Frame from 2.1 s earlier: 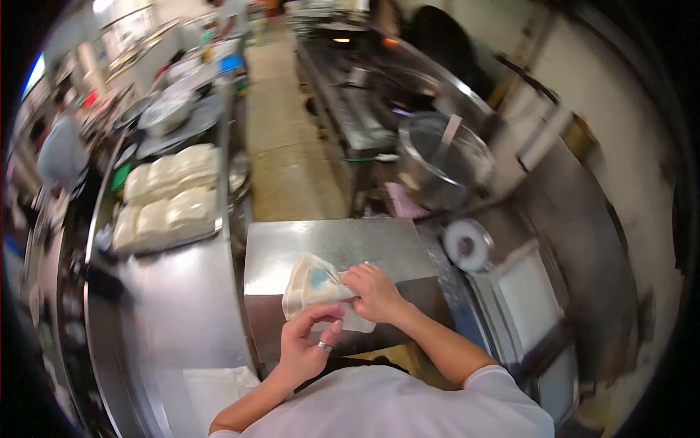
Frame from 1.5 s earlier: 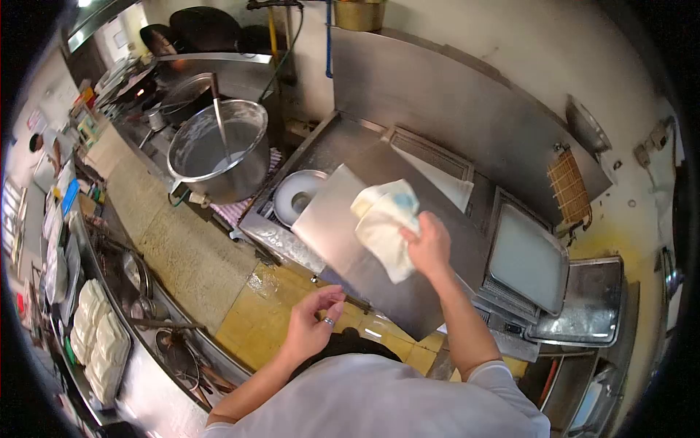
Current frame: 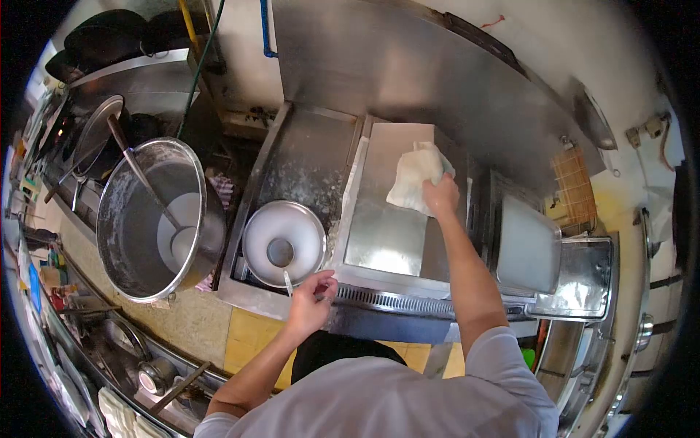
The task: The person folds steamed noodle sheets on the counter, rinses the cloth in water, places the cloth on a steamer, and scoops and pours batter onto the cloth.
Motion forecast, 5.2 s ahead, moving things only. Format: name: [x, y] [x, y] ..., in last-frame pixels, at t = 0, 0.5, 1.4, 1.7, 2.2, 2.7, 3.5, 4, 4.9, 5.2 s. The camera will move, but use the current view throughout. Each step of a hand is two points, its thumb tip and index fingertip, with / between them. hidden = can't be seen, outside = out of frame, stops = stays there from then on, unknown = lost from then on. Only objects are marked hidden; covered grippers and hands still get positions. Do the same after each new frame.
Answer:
stainless steel steamer lid: [407, 204] [405, 205] [390, 197] stops
large white steaming cloth: outside outside outside outside outside outside [322, 426] [367, 414] [479, 322] [543, 248]
left hand: [332, 288]/[331, 274] [339, 292]/[336, 274] outside outside outside outside outside outside [578, 364]/[587, 364] [622, 294]/[627, 279]
right hand: [427, 182]/[442, 179] [424, 187]/[437, 182] outside outside outside outside outside [418, 420]/[418, 423] [551, 333]/[549, 326] [607, 293]/[608, 290]

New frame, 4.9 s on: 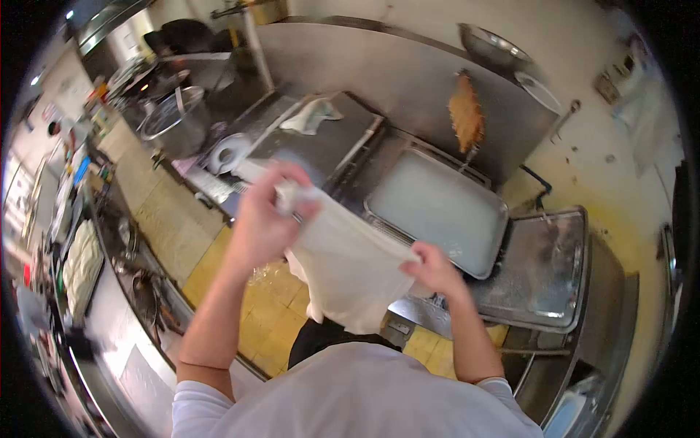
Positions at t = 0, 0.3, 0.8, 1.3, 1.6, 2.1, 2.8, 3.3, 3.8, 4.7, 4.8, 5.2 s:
large white steaming cloth: [348, 261] [420, 156] [432, 195] [440, 199] [443, 179] [438, 179] [448, 193] [454, 191] [428, 190] [427, 203] [435, 208] [426, 206]
left hand: [313, 208]/[303, 187] [342, 71]/[327, 50] [395, 208]/[390, 204] [428, 192]/[425, 192] [435, 134]/[444, 132] [415, 121]/[423, 116] [439, 161]/[451, 158] [442, 159]/[451, 155] [423, 144]/[436, 136] [402, 153]/[412, 146] [412, 175]/[423, 169] [382, 143]/[388, 141]
right hand: [402, 268]/[406, 262] [512, 209]/[513, 206] [445, 239]/[454, 223] [452, 221]/[454, 215] [450, 194]/[448, 192] [471, 205]/[468, 202] [451, 174]/[449, 168] [445, 179]/[441, 175] [445, 204]/[444, 197] [467, 227]/[465, 222] [466, 217]/[465, 213] [488, 241]/[485, 239]

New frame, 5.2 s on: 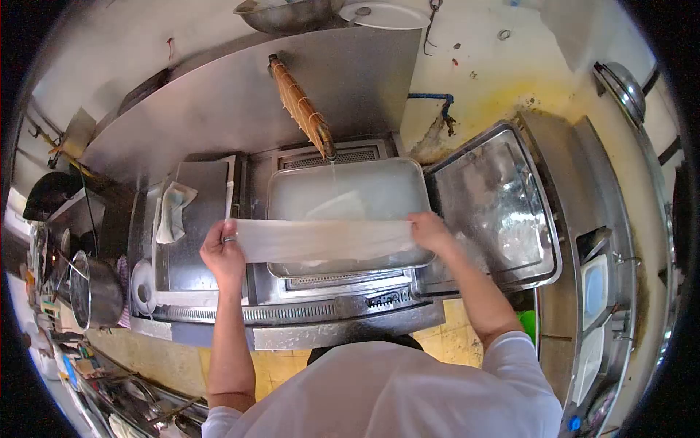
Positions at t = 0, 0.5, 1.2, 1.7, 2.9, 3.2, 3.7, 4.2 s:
large white steaming cloth: [326, 239] [341, 246] [340, 248] [335, 247] [342, 249] [322, 226] [319, 229] [319, 236]
left hand: [229, 232]/[233, 223] [366, 204]/[362, 192] [305, 218]/[312, 204] [302, 248]/[299, 249] [350, 207]/[347, 197] [284, 177]/[292, 159] [261, 212]/[272, 190] [261, 214]/[265, 200]
right hand: [415, 224]/[410, 222] [354, 197]/[349, 193] [368, 211]/[360, 203] [372, 237]/[371, 231] [345, 194]/[343, 193] [351, 220]/[345, 220] [361, 227]/[357, 227] [370, 227]/[371, 228]

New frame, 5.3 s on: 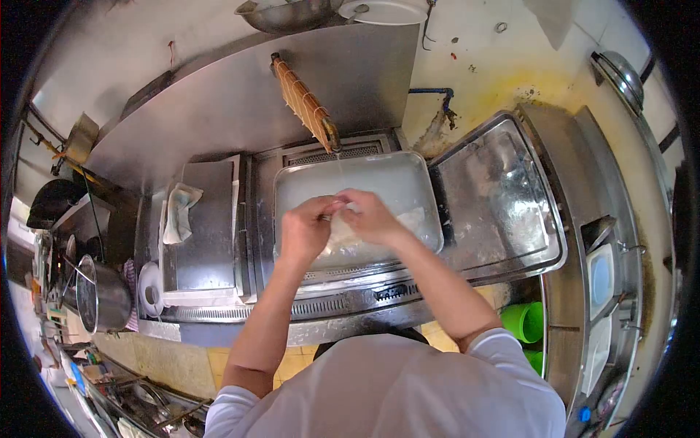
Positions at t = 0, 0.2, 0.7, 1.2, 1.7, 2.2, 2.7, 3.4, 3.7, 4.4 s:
large white steaming cloth: [345, 239] [321, 222] [313, 229] [358, 222] [370, 204] [321, 206] [360, 200] [356, 204] [351, 206] [348, 219]
left hand: [323, 213]/[333, 201] [241, 210]/[248, 189] [229, 207]/[231, 188] [358, 180]/[356, 192] [323, 228]/[313, 238] [179, 211]/[185, 210] [253, 149]/[258, 150] [309, 245]/[308, 242] [305, 252]/[301, 241] [325, 298]/[301, 278]
right hand: [341, 210]/[333, 204] [393, 212]/[390, 209] [406, 227]/[402, 224] [362, 155]/[366, 162] [428, 109]/[425, 114] [529, 154]/[526, 154] [428, 142]/[429, 142] [420, 239]/[419, 233] [404, 254]/[410, 246] [352, 291]/[347, 266]

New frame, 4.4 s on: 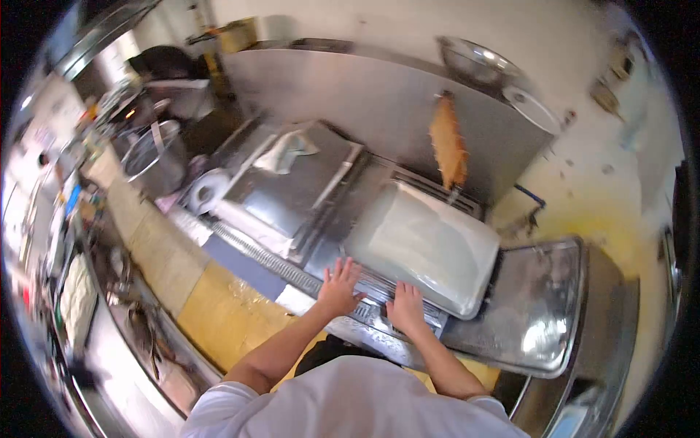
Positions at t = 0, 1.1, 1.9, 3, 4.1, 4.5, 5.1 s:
left hand: [365, 294]/[357, 267] [182, 369]/[175, 366] [145, 380]/[145, 383] outside outside outside outside
right hand: [389, 303]/[399, 282] [182, 347]/[177, 337] [134, 362]/[131, 362] [124, 408]/[123, 408] [137, 437]/outside [123, 417]/[124, 417] [116, 399]/[118, 400]

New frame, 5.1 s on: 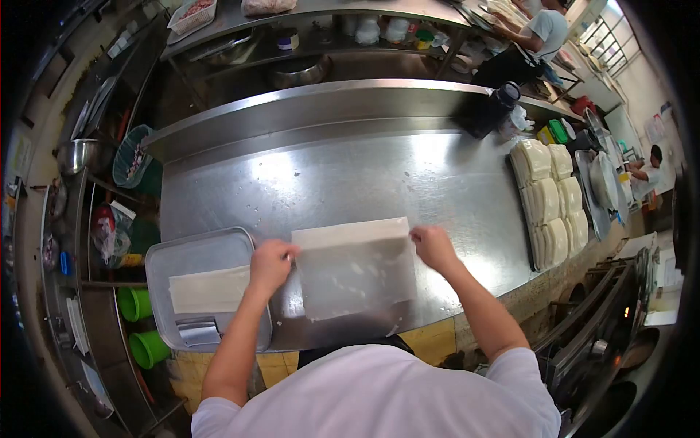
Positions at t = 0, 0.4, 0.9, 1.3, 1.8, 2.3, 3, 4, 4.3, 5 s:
steamed rice noodle sheet: [354, 266] [351, 267] [353, 267] [360, 266] [358, 271] [358, 268] [359, 282] [368, 294] [364, 296] [397, 308]
left hand: [292, 256]/[293, 250] [301, 280]/[300, 273] [279, 262]/[276, 255] [305, 237]/[301, 231] [311, 242]/[308, 231] [311, 244]/[305, 240] [302, 295]/[301, 288] [308, 310]/[299, 301] [317, 311]/[311, 311] [390, 319]/[380, 318]
right hand: [417, 238]/[413, 236] [375, 252]/[382, 226] [336, 259]/[347, 231] [317, 253]/[317, 233] [336, 237]/[332, 236] [402, 227]/[396, 226] [428, 268]/[426, 266] [311, 301]/[313, 294] [341, 314]/[342, 308] [425, 340]/[425, 334]

